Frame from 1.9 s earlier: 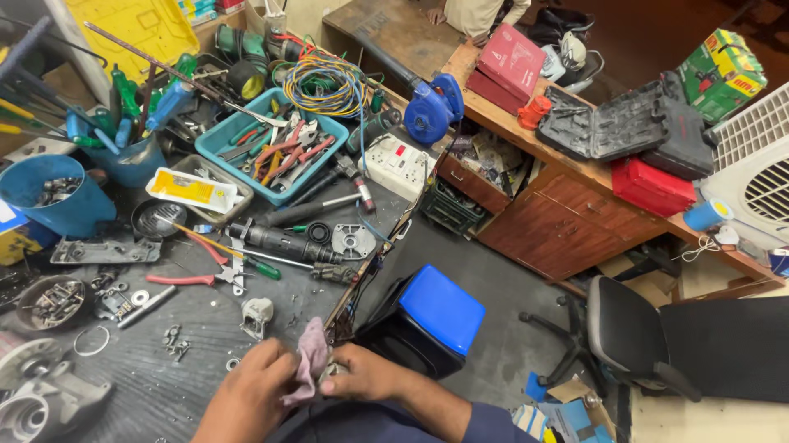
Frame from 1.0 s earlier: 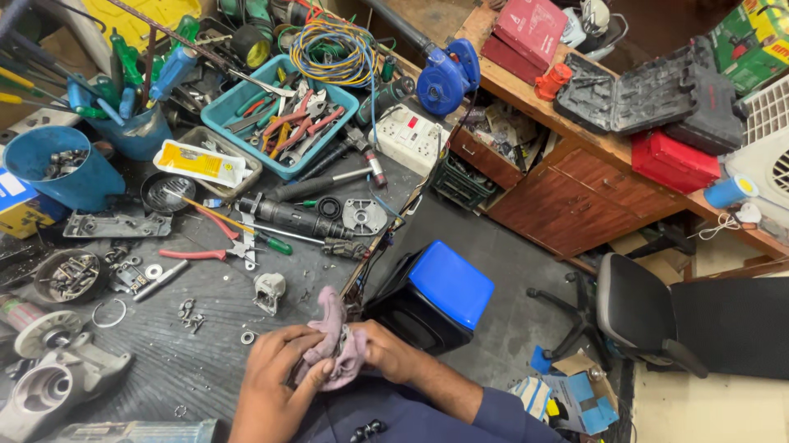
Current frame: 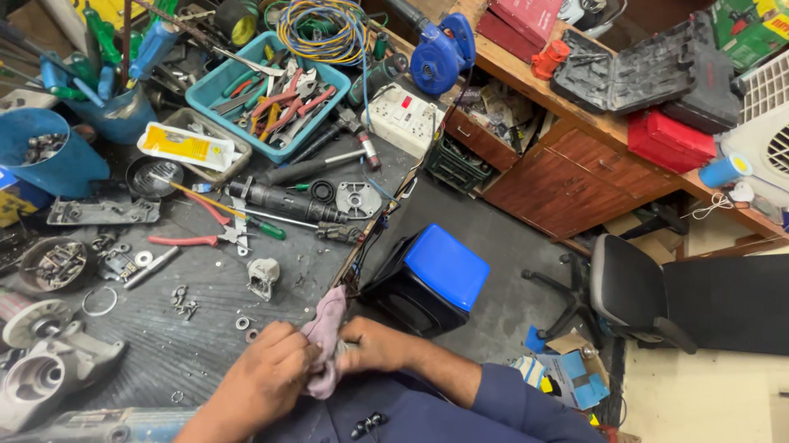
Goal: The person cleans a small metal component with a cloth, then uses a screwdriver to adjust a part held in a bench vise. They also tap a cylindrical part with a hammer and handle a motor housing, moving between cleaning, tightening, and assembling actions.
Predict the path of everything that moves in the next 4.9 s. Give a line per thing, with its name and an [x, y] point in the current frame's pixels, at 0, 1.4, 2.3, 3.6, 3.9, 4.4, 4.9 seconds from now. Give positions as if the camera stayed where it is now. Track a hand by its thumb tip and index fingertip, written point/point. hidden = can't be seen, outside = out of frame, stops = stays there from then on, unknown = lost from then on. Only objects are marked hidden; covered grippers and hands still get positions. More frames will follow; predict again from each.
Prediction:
pink cleaning cloth: [327, 338] [313, 338] [309, 319] outside stops
small motor armature with fan: [344, 349] [332, 363] [330, 324] [300, 303] [343, 281] [383, 238] hidden
left hand: [304, 371]/[313, 356] [290, 386]/[303, 366] [303, 332]/[287, 326] [328, 313]/[265, 257] [305, 284]/[310, 260] [410, 227]/[393, 213] [392, 225]/[381, 221]
right hand: [343, 359]/[340, 369] [335, 354]/[337, 379] [321, 362]/[342, 323] [356, 295]/[305, 290] [373, 273]/[360, 246] [401, 230]/[390, 209] [393, 219]/[379, 215]

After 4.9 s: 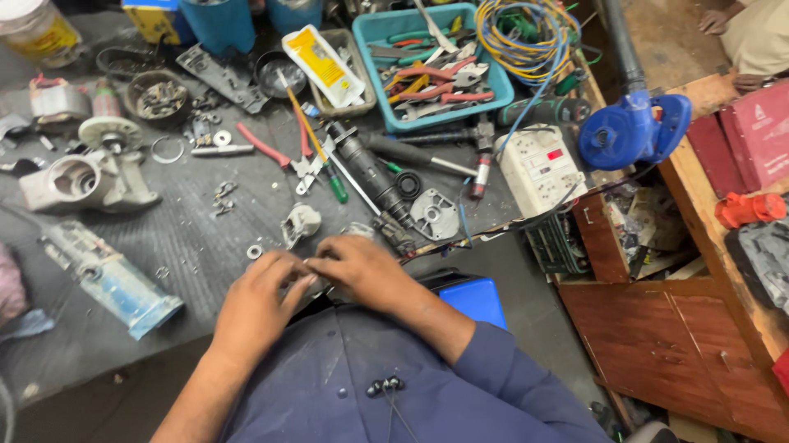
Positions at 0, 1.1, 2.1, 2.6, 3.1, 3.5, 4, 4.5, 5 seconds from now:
left hand: [310, 285]/[301, 272] [300, 243]/[289, 229] [316, 249]/[301, 237] [324, 245]/[311, 228] [325, 240]/[311, 223] [317, 245]/[308, 230] [317, 257]/[307, 244] [320, 266]/[310, 251] [278, 288]/[272, 274]
right hand: [324, 277]/[307, 264] [349, 230]/[351, 224] [362, 246]/[375, 202] [399, 186]/[409, 158] [347, 229]/[337, 190] [347, 247]/[342, 210] [353, 259]/[349, 233] [467, 248]/[523, 214] [371, 256]/[391, 218]

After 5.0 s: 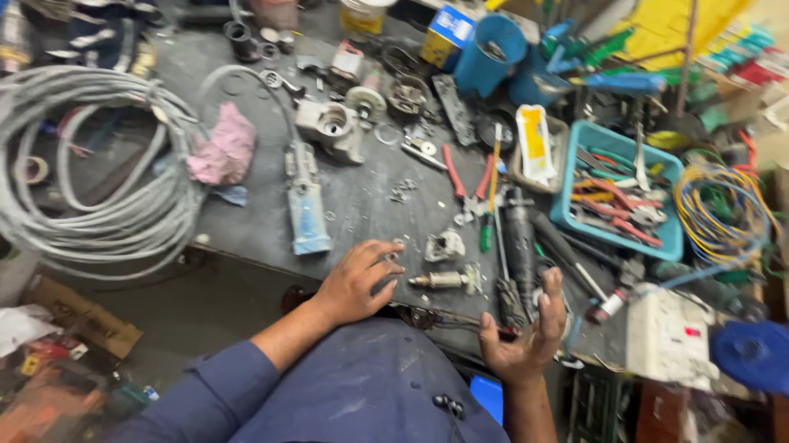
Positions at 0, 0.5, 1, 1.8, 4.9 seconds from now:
small motor armature with fan: [445, 281] [445, 281] [445, 281] [425, 252] [464, 240]
left hand: [392, 285]/[398, 271] [234, 195]/[227, 166] [232, 196]/[235, 187] [433, 248]/[445, 237] [467, 237]/[472, 227]
right hand: [492, 313]/[545, 297] [407, 253]/[410, 238] [321, 255]/[328, 240] [453, 261]/[460, 251] [683, 149]/[699, 144]

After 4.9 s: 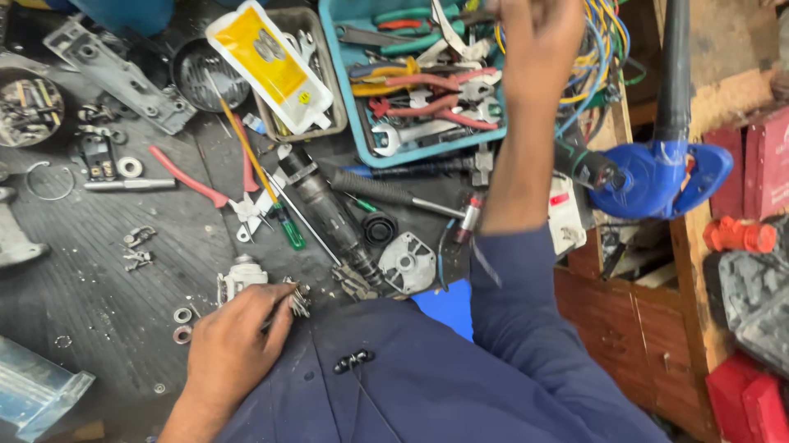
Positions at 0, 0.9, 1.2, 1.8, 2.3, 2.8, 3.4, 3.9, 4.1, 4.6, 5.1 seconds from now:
small silver gear housing: [242, 281] [242, 281] [242, 281] [242, 281] [242, 281] [242, 281] [242, 281] [287, 313] [329, 396] [310, 411] [307, 414]
left hand: [290, 307]/[288, 291] [296, 330]/[295, 317] [232, 328]/[230, 314] [208, 305]/[201, 294] [227, 311]/[212, 294] [235, 309]/[233, 282] [269, 310]/[253, 231] [275, 350]/[259, 288] outside outside outside
right hand: [505, 29]/[522, 12] [359, 282]/[362, 271] [350, 286]/[352, 276] [349, 259]/[349, 250] [357, 250]/[355, 231] [480, 209]/[501, 127] [311, 300]/[299, 262] [332, 322]/[321, 279] [357, 334]/[301, 327] [329, 391]/[268, 399] [316, 404]/[291, 383]

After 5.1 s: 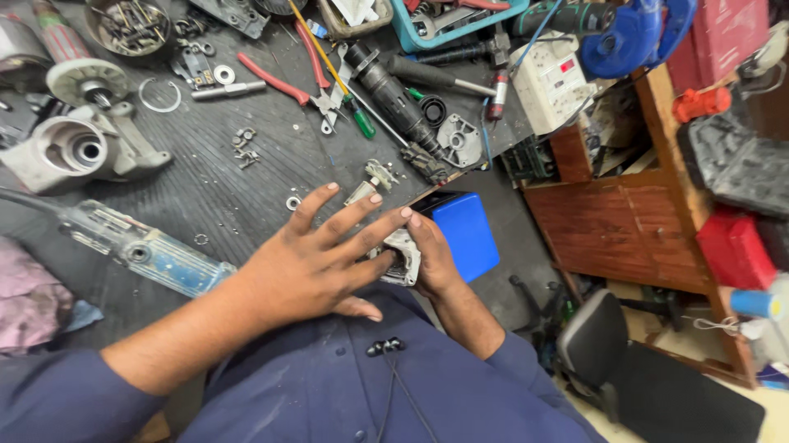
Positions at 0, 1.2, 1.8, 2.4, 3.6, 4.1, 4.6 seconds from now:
small silver gear housing: [398, 257] [442, 224] [425, 212] [396, 194] [399, 241] [406, 251] [374, 184]
left hand: [380, 313]/[382, 249] [357, 220]/[419, 228] [258, 228]/[372, 223] outside unknown
right hand: [418, 214]/[389, 215] [463, 254]/[463, 187] [465, 180]/[405, 163] [425, 165]/[373, 157] [441, 216]/[384, 197] [453, 213]/[375, 195] [369, 187]/[381, 145]

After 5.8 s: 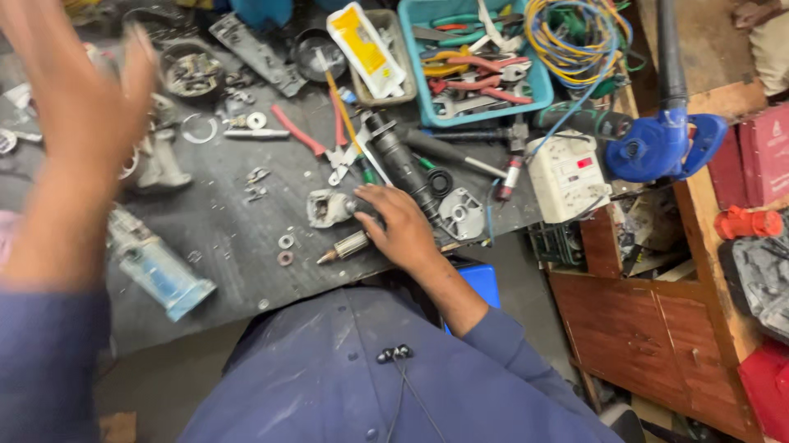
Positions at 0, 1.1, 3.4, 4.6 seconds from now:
left hand: [165, 99]/[111, 33] [425, 229]/[429, 207] [481, 47]/outside [95, 261]/[43, 239]
right hand: [364, 214]/[364, 189] [438, 253]/[440, 238] unknown

